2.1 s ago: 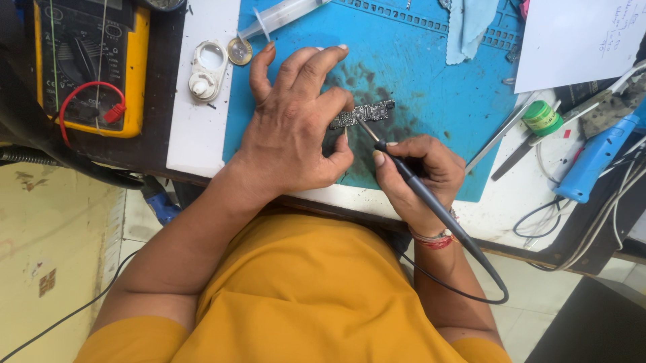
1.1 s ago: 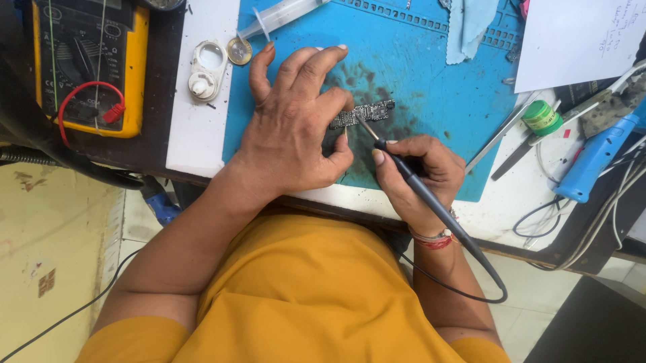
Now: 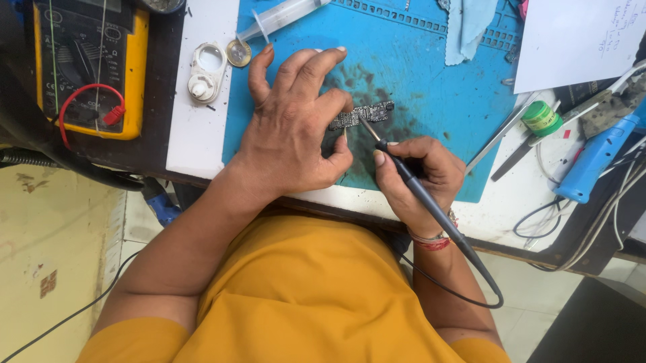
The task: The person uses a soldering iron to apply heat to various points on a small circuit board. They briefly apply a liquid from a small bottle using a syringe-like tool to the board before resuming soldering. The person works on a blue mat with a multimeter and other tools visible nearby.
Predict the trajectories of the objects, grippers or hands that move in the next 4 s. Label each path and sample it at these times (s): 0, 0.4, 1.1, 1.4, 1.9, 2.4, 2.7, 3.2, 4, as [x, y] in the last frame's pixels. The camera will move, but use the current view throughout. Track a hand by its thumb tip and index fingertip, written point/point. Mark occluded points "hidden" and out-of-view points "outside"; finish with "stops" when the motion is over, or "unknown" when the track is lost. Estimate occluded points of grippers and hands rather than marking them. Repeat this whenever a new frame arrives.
left hand: [341, 142]/[340, 117] [342, 141]/[339, 116] [340, 141]/[339, 118] [341, 141]/[339, 117] [341, 140]/[340, 116] [334, 125]/[346, 112] [343, 145]/[340, 109] [348, 145]/[340, 112] [349, 144]/[340, 111]

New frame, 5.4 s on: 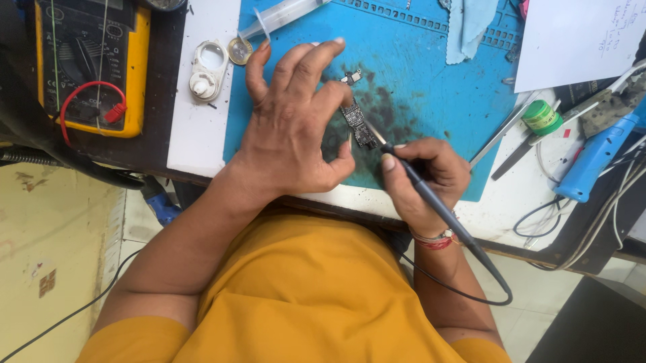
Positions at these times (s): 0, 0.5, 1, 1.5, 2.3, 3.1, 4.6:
soldering iron: [427, 194] [432, 189] [421, 190] [418, 193] stops
left hand: [346, 141]/[339, 107] [345, 149]/[355, 95] [348, 143]/[336, 116] stops

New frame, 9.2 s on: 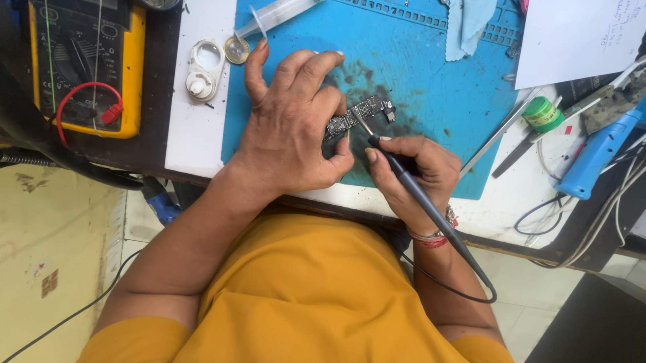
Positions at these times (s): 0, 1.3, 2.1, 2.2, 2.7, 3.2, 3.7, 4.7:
soldering iron: [412, 188] [414, 189] [413, 190] [414, 189] [414, 190] [423, 190] [473, 183] [465, 218]
left hand: [346, 140]/[333, 114] [346, 141]/[332, 114] [346, 141]/[333, 114] [346, 141]/[333, 114] [346, 141]/[333, 114] [345, 139]/[333, 113] [337, 124]/[332, 111] [336, 125]/[344, 124]
right hand: [373, 150]/[387, 144] [375, 150]/[389, 147] [376, 151]/[389, 148] [376, 151]/[390, 148] [377, 151]/[390, 149] [388, 148]/[401, 147] [449, 128]/[457, 131] [436, 172]/[436, 174]

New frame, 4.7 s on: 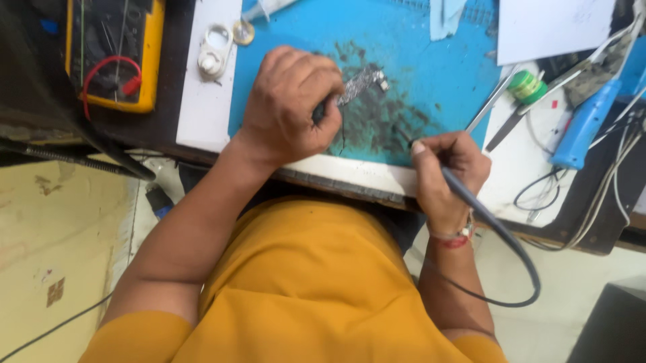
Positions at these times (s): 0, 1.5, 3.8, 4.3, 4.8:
soldering iron: [459, 190] [446, 170] [569, 94] [537, 11] [518, 69]
white handwritten paper sheet: [555, 24] [555, 24] [616, 16] [597, 13] [572, 9]
left hand: [330, 97]/[337, 93] [342, 104]/[343, 81] [337, 113]/[345, 82] stops
right hand: [427, 147]/[428, 149] [427, 138]/[431, 120] [542, 65]/[626, 37] outside unknown

